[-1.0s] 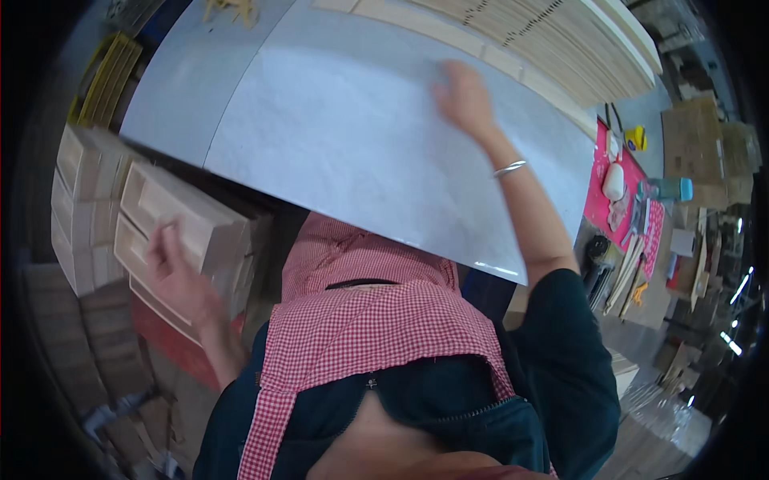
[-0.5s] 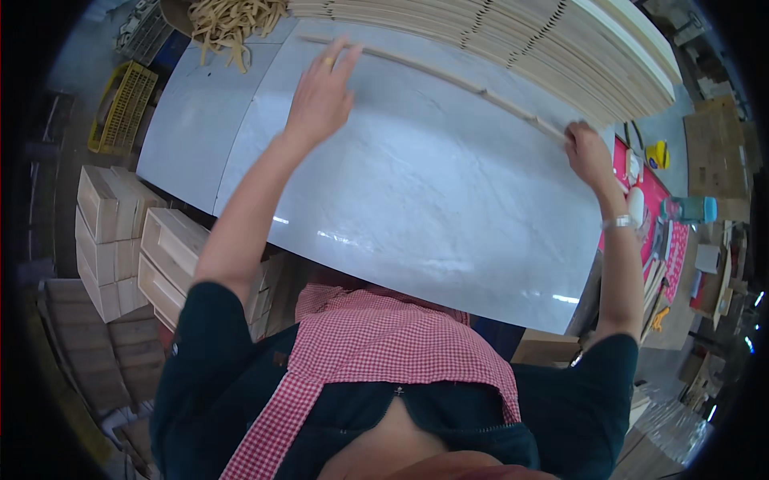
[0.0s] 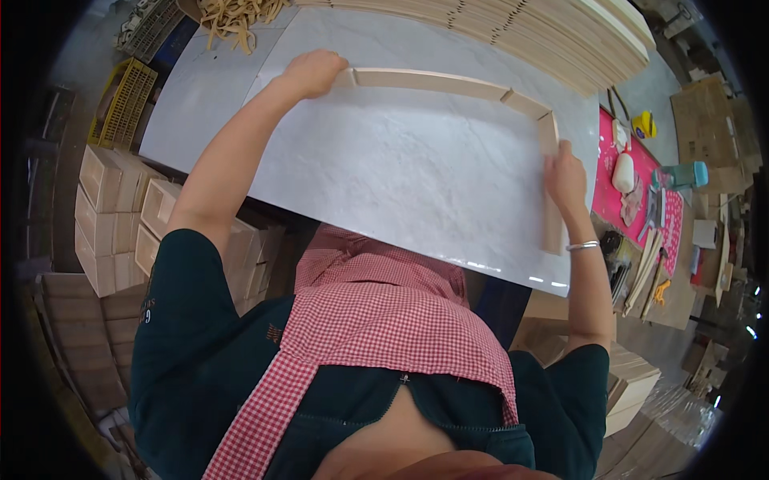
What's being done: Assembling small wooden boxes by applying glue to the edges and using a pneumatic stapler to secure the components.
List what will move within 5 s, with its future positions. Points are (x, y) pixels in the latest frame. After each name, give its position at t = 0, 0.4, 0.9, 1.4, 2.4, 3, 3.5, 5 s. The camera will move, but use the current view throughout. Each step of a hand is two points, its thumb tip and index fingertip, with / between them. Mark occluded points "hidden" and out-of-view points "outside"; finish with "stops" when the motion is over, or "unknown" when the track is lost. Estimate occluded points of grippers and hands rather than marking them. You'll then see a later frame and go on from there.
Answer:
notched wooden strip that folds into a box frame: (451, 84) (441, 84) (435, 149) (435, 155) (436, 157) (452, 149) (462, 147) (473, 158)
pneumatic stapler: (613, 254) (613, 254) (613, 254) (613, 254) (613, 254) (609, 247) (631, 250) (483, 254)
left hand: (322, 73)/(336, 67) (344, 118)/(363, 96) (372, 136)/(372, 116) (371, 188)/(363, 122) (379, 183)/(366, 117) (388, 187)/(369, 122) (408, 192)/(389, 150) (420, 201)/(399, 155)
right hand: (555, 161)/(558, 152) (503, 190)/(496, 176) (410, 180)/(425, 178) (411, 182)/(425, 177) (369, 189)/(365, 175) (601, 240)/(618, 242) (612, 260)/(626, 263) (444, 283)/(477, 260)

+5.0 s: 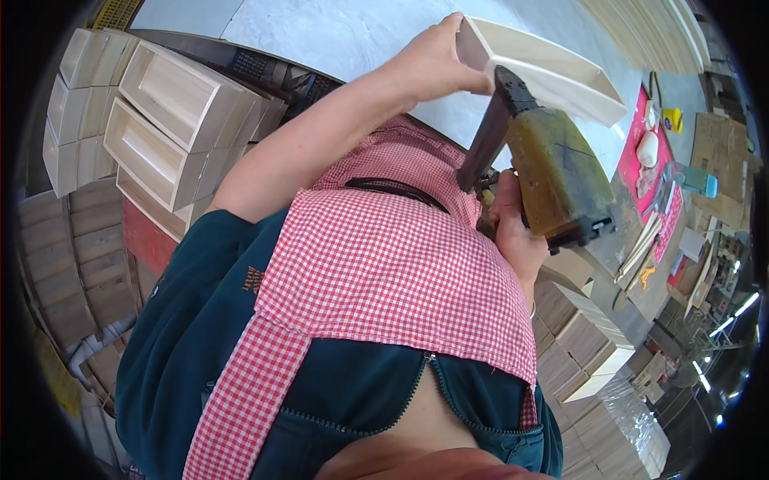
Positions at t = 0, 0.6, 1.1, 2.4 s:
notched wooden strip that folds into a box frame: (543, 70) (546, 56) (540, 56) (497, 39)
pneumatic stapler: (541, 166) (530, 166) (526, 165) (614, 225)
left hand: (492, 86)/(470, 38) (499, 62)/(482, 39) (494, 60)/(477, 51) outside/(385, 4)
right hand: (495, 186)/(527, 171) (485, 183)/(514, 170) (482, 181)/(515, 164) (638, 207)/(642, 214)

